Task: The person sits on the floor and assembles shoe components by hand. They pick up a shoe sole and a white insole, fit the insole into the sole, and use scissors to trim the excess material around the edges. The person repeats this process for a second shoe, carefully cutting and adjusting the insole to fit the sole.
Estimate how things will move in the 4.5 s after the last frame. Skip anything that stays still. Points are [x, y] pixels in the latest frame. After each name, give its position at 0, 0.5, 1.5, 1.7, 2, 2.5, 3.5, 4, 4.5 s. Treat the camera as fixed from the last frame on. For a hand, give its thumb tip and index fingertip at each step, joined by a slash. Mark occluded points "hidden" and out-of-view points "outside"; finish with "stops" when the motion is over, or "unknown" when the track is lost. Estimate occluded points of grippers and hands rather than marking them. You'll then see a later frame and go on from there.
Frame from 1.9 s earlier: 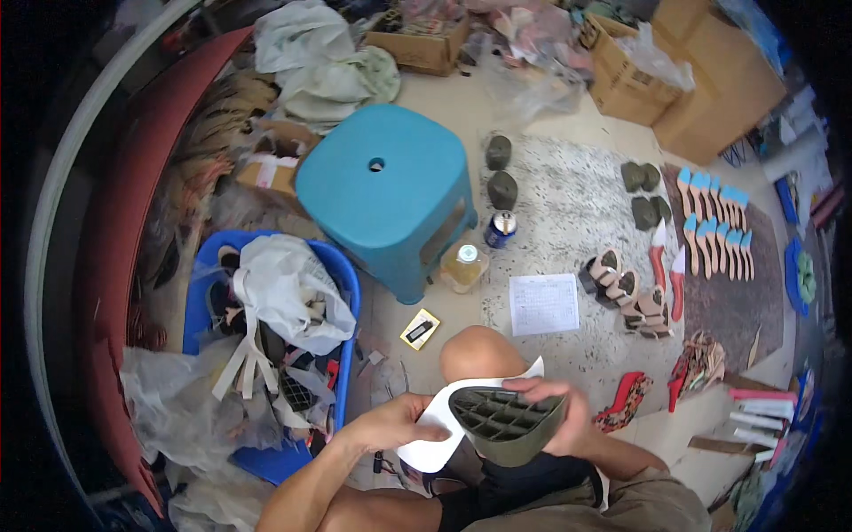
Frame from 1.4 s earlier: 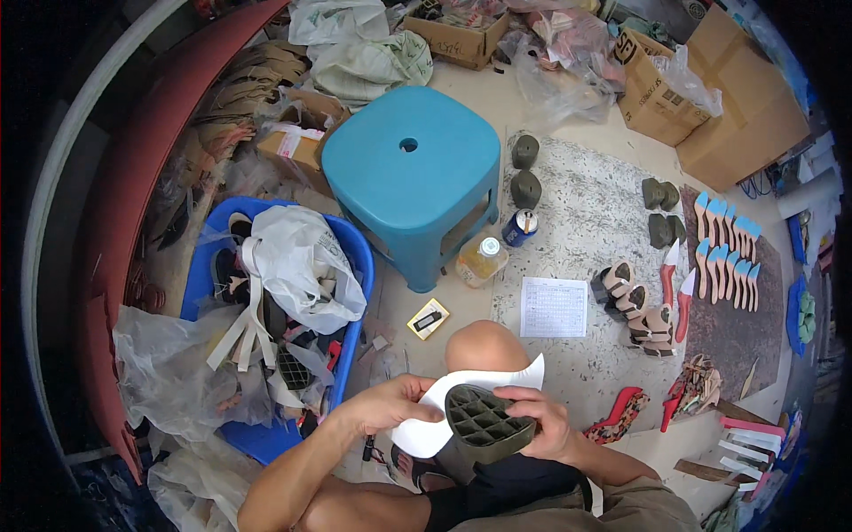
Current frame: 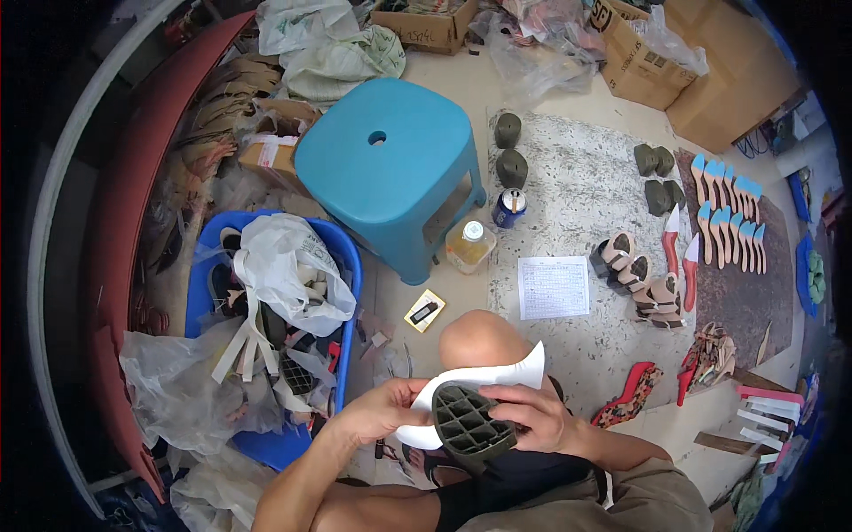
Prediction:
dark green platform shoe sole: [473, 423] [444, 432] [431, 439] [433, 440] [434, 456] [437, 448] [443, 447] [437, 434] [433, 430]
white and beige insole covering: [465, 383] [421, 379] [418, 389] [425, 390] [432, 411] [437, 414] [448, 412] [443, 404] [440, 403]
left hand: [435, 424]/[456, 393] [405, 427]/[399, 359] [427, 436]/[371, 381] [427, 438]/[377, 383] [430, 452]/[383, 402] [432, 447]/[395, 410] [436, 448]/[429, 430] [429, 438]/[422, 421] [424, 433]/[413, 415]
right hand: [495, 422]/[493, 410] [491, 426]/[468, 424] [437, 348]/[413, 358] [443, 358]/[425, 363] [456, 378]/[436, 389] [456, 391]/[437, 400] [454, 402]/[452, 413] [453, 402]/[455, 412] [457, 396]/[455, 397]

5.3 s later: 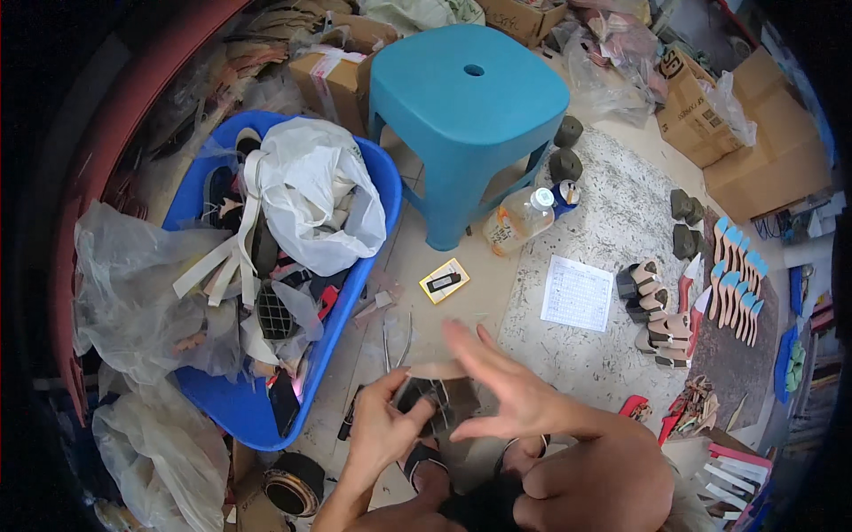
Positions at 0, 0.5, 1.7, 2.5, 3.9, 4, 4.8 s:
dark green platform shoe sole: [437, 403] [423, 390] [388, 405] [410, 378] [390, 360] [376, 361] [418, 402]
white and beige insole covering: [433, 372] [441, 433] [453, 348] [410, 409] [393, 331] [376, 328] [424, 371]
left hand: [423, 404]/[420, 375] [421, 396]/[397, 346] [336, 423]/[337, 369] [434, 391]/[363, 378] [344, 348]/[350, 314] [343, 340]/[369, 313] [383, 353]/[419, 341]
right hand: [462, 437]/[449, 347] [476, 391]/[469, 333] [524, 331]/[480, 325] [461, 400]/[433, 347] [416, 408]/[428, 322] [406, 411]/[408, 337] [442, 309]/[414, 289]

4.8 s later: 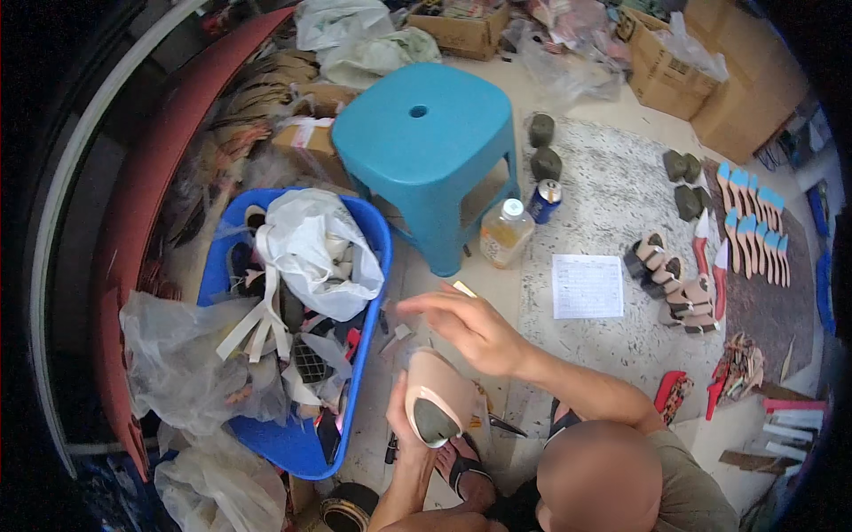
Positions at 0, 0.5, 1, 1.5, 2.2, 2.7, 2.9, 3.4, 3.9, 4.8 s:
dark green platform shoe sole: [437, 414] [419, 383] [397, 391] [439, 412] [447, 410] [411, 400] [416, 391] [451, 406] [429, 387] [424, 395]
white and beige insole covering: [438, 386] [403, 358] [394, 373] [434, 394] [440, 385] [407, 388] [423, 383] [449, 400] [421, 377] [415, 377]
left hand: [399, 375]/[430, 360] [369, 368]/[394, 344] [370, 376]/[389, 354] [398, 370]/[426, 372] [408, 372]/[431, 379] [359, 373]/[385, 354] [381, 369]/[406, 367] [430, 378]/[441, 392] [395, 361]/[417, 375] [387, 360]/[406, 351]
right hand: [430, 330]/[407, 317] [434, 372]/[410, 342] [412, 398]/[399, 344] [428, 376]/[410, 361] [439, 365]/[435, 369] [451, 384]/[429, 372] [445, 394]/[428, 368] [446, 370]/[452, 380] [447, 385]/[432, 351] [442, 389]/[423, 357]

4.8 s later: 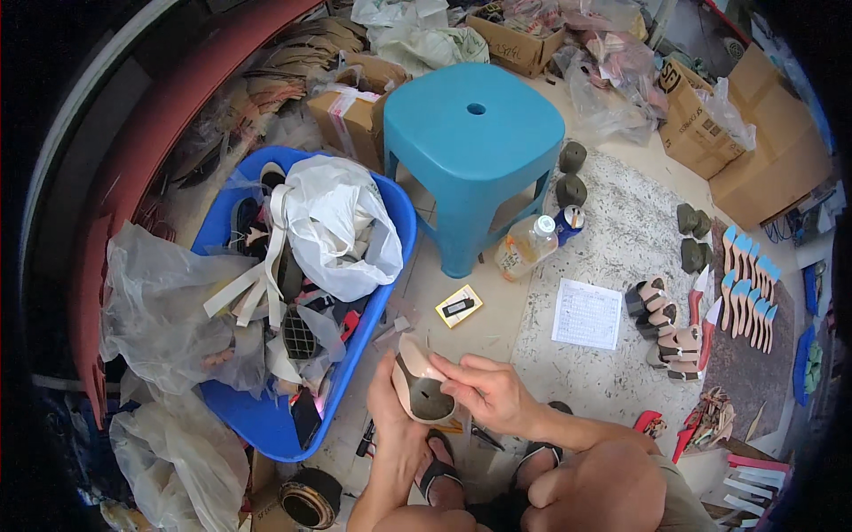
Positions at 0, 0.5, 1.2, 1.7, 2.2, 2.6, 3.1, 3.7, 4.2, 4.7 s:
dark green platform shoe sole: [426, 392] [418, 391] [430, 385] [450, 407] [413, 375] [407, 387] [413, 396] [402, 402] [410, 395] [411, 388]
white and beige insole covering: [419, 372] [420, 370] [425, 375] [450, 411] [416, 381] [413, 386] [402, 381] [387, 386] [419, 401] [419, 391]
left hand: [391, 351]/[412, 345] [386, 352]/[410, 342] [405, 351]/[423, 356] [396, 359]/[413, 343] [362, 351]/[397, 345] [355, 366]/[390, 338] [343, 382]/[395, 350] [330, 392]/[382, 356] [362, 367]/[403, 363] [371, 358]/[408, 353]
right hand: [447, 390]/[434, 354] [445, 411]/[433, 365] [460, 370]/[457, 326] [464, 418]/[440, 361] [472, 402]/[454, 378] [454, 387]/[438, 406] [446, 391]/[450, 413] [435, 397]/[440, 419] [436, 371]/[406, 340] [436, 353]/[407, 339]

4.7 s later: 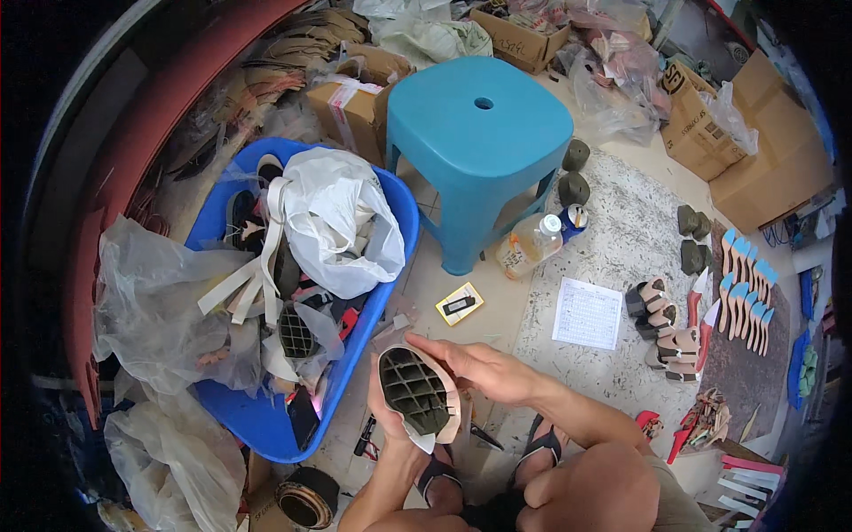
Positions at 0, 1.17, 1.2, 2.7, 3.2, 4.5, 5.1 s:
dark green platform shoe sole: [414, 390] [406, 384] [406, 385] [434, 411] [452, 413] [449, 414] [436, 401]
white and beige insole covering: [422, 394] [412, 387] [413, 388] [431, 409] [451, 412] [447, 410] [437, 400]
left hand: [372, 359]/[411, 354] [365, 359]/[396, 348] [363, 360]/[394, 348] [393, 359]/[436, 369] [414, 365]/[439, 369] [408, 360]/[444, 364] [368, 372]/[406, 367]
right hand: [441, 354]/[409, 339] [436, 373]/[420, 351] [434, 373]/[419, 351] [466, 370]/[453, 351] [454, 379]/[451, 378] [455, 370]/[440, 362] [452, 379]/[428, 370]

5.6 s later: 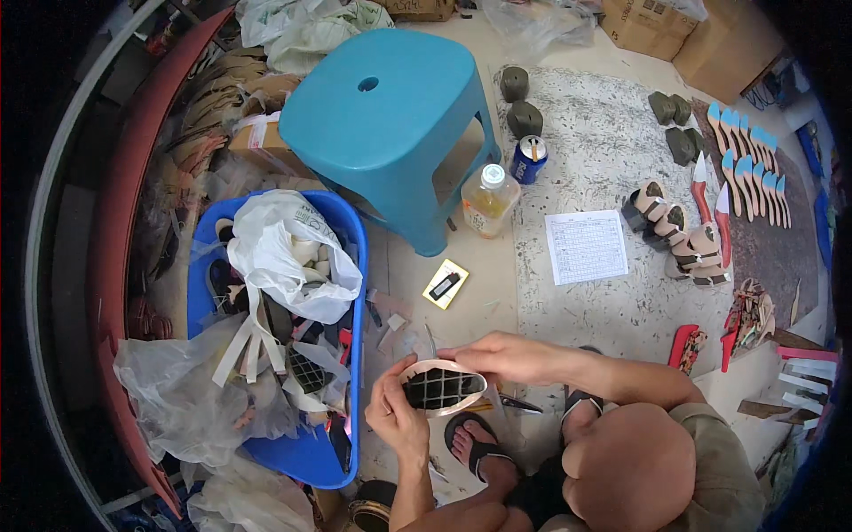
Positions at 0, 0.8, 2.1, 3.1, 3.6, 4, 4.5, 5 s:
dark green platform shoe sole: [441, 388] [424, 386] [464, 394] [457, 379] [442, 377] [456, 388] [457, 383] [442, 377]
white and beige insole covering: [442, 387] [424, 385] [463, 395] [458, 382] [444, 380] [459, 392] [460, 384] [446, 378]
left hand: [396, 375]/[410, 361] [368, 390]/[386, 373] [445, 365]/[435, 338] [418, 356]/[433, 340] [404, 360]/[419, 346] [407, 359]/[427, 355] [423, 364]/[430, 343] [402, 363]/[407, 343]
right hand: [456, 356]/[439, 360] [450, 354]/[427, 357] [457, 347]/[446, 344] [448, 345]/[430, 337] [448, 353]/[431, 339] [439, 350]/[428, 337] [431, 346]/[420, 342] [454, 329]/[437, 351]

